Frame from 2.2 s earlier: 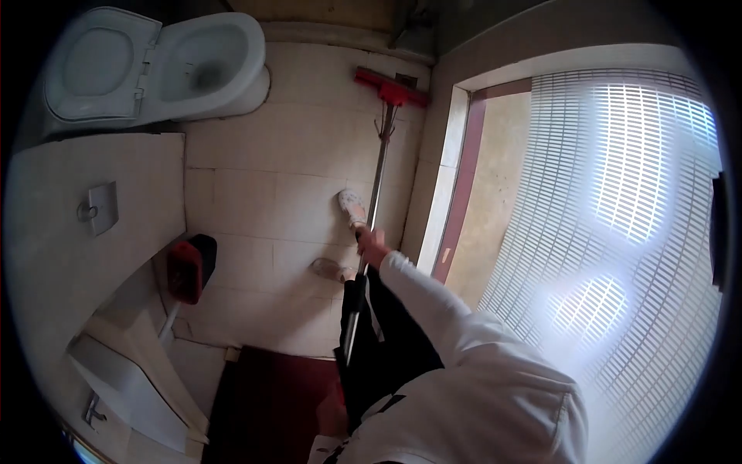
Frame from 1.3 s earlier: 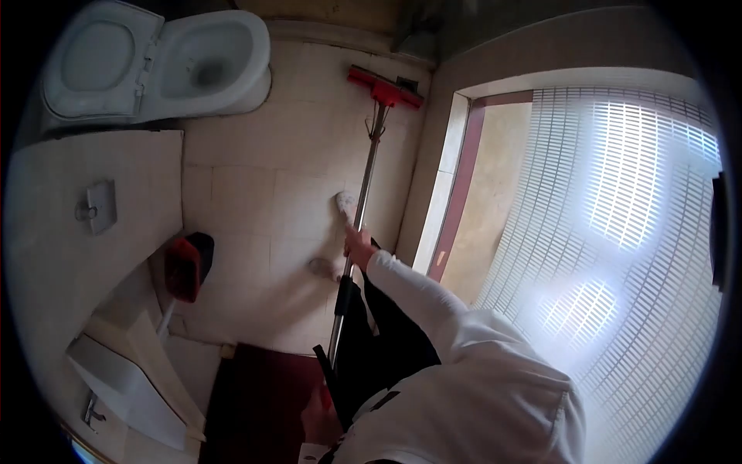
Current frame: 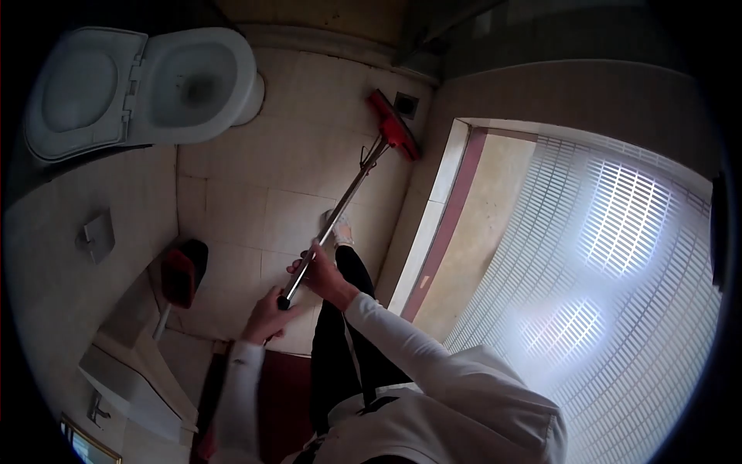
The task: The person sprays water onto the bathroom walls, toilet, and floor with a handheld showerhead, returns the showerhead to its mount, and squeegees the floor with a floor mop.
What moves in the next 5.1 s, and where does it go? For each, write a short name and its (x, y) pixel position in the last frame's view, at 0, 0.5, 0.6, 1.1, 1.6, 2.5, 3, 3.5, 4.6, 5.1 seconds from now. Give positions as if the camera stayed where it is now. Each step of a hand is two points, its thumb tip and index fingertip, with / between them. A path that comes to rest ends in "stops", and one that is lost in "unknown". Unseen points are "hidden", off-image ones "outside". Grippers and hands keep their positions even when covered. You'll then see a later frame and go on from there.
red sponge mop with metal handle: (328, 230) (305, 354) (318, 378) (230, 405) (176, 347) (166, 325) (179, 334) (129, 423) (248, 453) (140, 326)
left hand: (293, 311)/(285, 305) (290, 452)/(292, 446) outside outside (194, 453)/(209, 463) (201, 448)/(227, 460) outside outside outside outside
right hand: (315, 239)/(303, 255) (385, 236)/(372, 238) (391, 238)/(375, 240) (207, 135)/(209, 136) (151, 145)/(157, 143) (181, 91)/(197, 116) (202, 76)/(214, 68) (166, 77)/(167, 60) (181, 364)/(200, 372) (179, 320)/(177, 319)

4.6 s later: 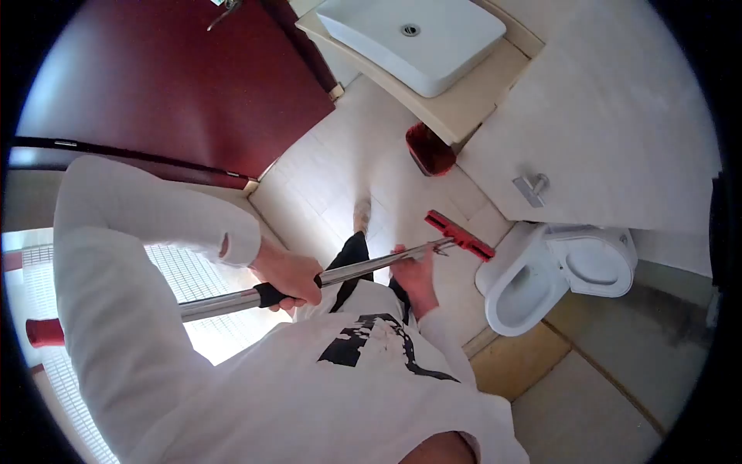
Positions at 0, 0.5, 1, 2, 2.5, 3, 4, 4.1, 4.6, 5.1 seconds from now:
red sponge mop with metal handle: (336, 275) (450, 128) (489, 300) (492, 266) (455, 182) (325, 150) (311, 82) (314, 84) (300, 100) (322, 82)
dark red wooden door: (174, 87) (174, 87) (153, 82) (191, 144) (158, 225) (235, 300) stops
left hand: (311, 303)/(305, 296) (280, 92)/(280, 89) (228, 21)/(221, 10) (275, 210)/(230, 201) (237, 284)/(225, 283) (175, 123)/(145, 131) (257, 93)/(261, 95) (267, 94)/(269, 96) (241, 121)/(240, 122) (272, 95)/(273, 95)
right hand: (427, 246)/(407, 246) (422, 176)/(424, 175) (466, 246)/(466, 249) (468, 246)/(470, 251) (429, 181)/(432, 179) (332, 140)/(334, 141) (349, 69)/(352, 71) (350, 73)/(352, 74) (334, 101)/(336, 101) (356, 80)/(359, 81)

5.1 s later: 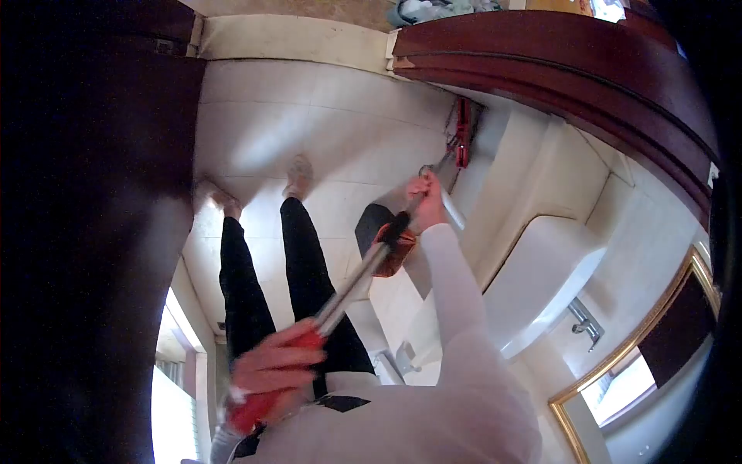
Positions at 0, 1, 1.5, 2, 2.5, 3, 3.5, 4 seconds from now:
red sponge mop with metal handle: (402, 219) (216, 274) (129, 316) (154, 359) (352, 312) (177, 341) hidden hidden
left hand: (315, 393)/(311, 377) outside/(125, 463) unknown
right hand: (429, 173)/(430, 185) (272, 182)/(277, 189) (161, 224)/(161, 222) (177, 242)/(176, 249) (375, 210)/(374, 226) (285, 117)/(285, 134) unknown

